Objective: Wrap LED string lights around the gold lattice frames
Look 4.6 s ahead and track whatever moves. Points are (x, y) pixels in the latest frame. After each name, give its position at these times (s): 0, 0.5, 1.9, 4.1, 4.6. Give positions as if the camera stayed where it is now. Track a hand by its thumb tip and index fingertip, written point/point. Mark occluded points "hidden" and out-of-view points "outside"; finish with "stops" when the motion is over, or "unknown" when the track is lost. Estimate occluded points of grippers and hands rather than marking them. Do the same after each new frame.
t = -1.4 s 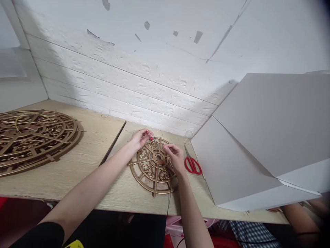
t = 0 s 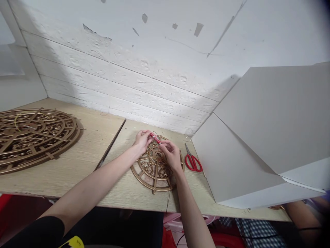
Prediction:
small red battery pack: (156, 138) (155, 140) (152, 141) (145, 149) (145, 148)
thin LED string light wire: (160, 144) (160, 145) (180, 148) (171, 183) (171, 183)
left hand: (152, 131)/(148, 130) (151, 131)/(148, 131) (151, 132)/(147, 130) (147, 139)/(144, 138) (146, 138)/(143, 138)
right hand: (161, 144)/(160, 142) (160, 146)/(157, 140) (189, 141)/(190, 139) outside unknown

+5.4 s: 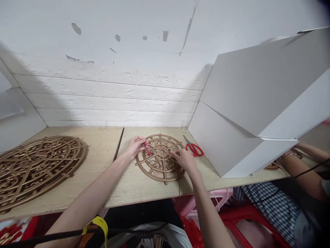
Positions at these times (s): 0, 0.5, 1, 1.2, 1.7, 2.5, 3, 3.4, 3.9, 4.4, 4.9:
thin LED string light wire: (173, 154) (155, 148) (153, 154) (153, 154) (151, 154) (150, 154) (150, 154) (150, 154) (151, 155) stops
right hand: (173, 150)/(176, 159) (157, 149)/(154, 145) (153, 153)/(152, 155) (153, 153)/(152, 154) (152, 155)/(149, 155) (151, 156)/(149, 156) (151, 155)/(150, 156) (152, 154)/(150, 155) (152, 154)/(149, 159) stops

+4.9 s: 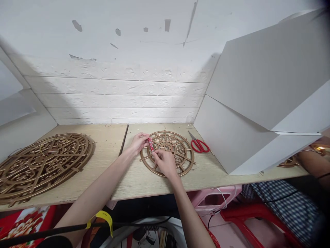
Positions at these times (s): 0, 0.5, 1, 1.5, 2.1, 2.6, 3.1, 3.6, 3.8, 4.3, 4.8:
small red battery pack: (151, 145) (151, 144) (151, 144) (151, 144) (153, 145) (152, 142) (149, 138) stops
thin LED string light wire: (153, 152) (154, 152) (153, 153) (155, 151) (156, 153) (169, 154) (178, 188) (177, 186) (176, 188) (172, 171) (156, 146)
left hand: (150, 135)/(147, 136) (151, 135)/(148, 137) (151, 136)/(147, 137) (150, 135)/(147, 136) (151, 136)/(147, 138) (148, 134)/(145, 135) (145, 131)/(142, 132) stops
right hand: (154, 152)/(152, 157) (153, 152)/(152, 159) (153, 152)/(152, 155) (155, 152)/(154, 147) (156, 153)/(155, 151) (172, 155)/(172, 148) (206, 205)/(198, 195) (181, 189)/(173, 189) (183, 190)/(173, 192) (173, 172)/(170, 172) (156, 146)/(156, 149)

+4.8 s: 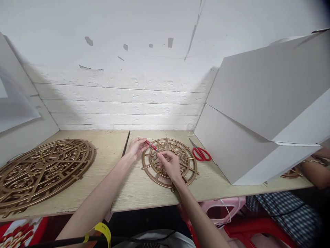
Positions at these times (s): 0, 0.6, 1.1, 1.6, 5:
thin LED string light wire: (158, 154) (161, 153) (160, 155) (159, 156) (166, 189)

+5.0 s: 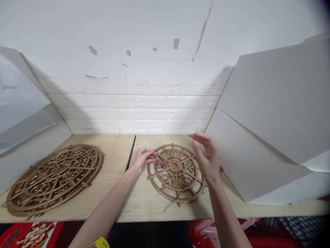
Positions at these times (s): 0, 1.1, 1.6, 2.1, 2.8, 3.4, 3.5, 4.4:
thin LED string light wire: (170, 203) (167, 165) (163, 161) (163, 161) (164, 160) (164, 162) (164, 162) (162, 169)

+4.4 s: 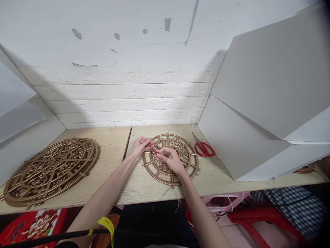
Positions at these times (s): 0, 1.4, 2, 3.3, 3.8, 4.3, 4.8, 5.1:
thin LED string light wire: (158, 155) (171, 193) (180, 187) (179, 139) (177, 141) (176, 143) (175, 145) (171, 144)
right hand: (156, 155)/(156, 153) (179, 198)/(168, 191) (199, 204)/(176, 193) (178, 140)/(178, 139) (176, 140)/(175, 140) (175, 141)/(175, 140) (174, 141)/(175, 140) (171, 144)/(171, 143)

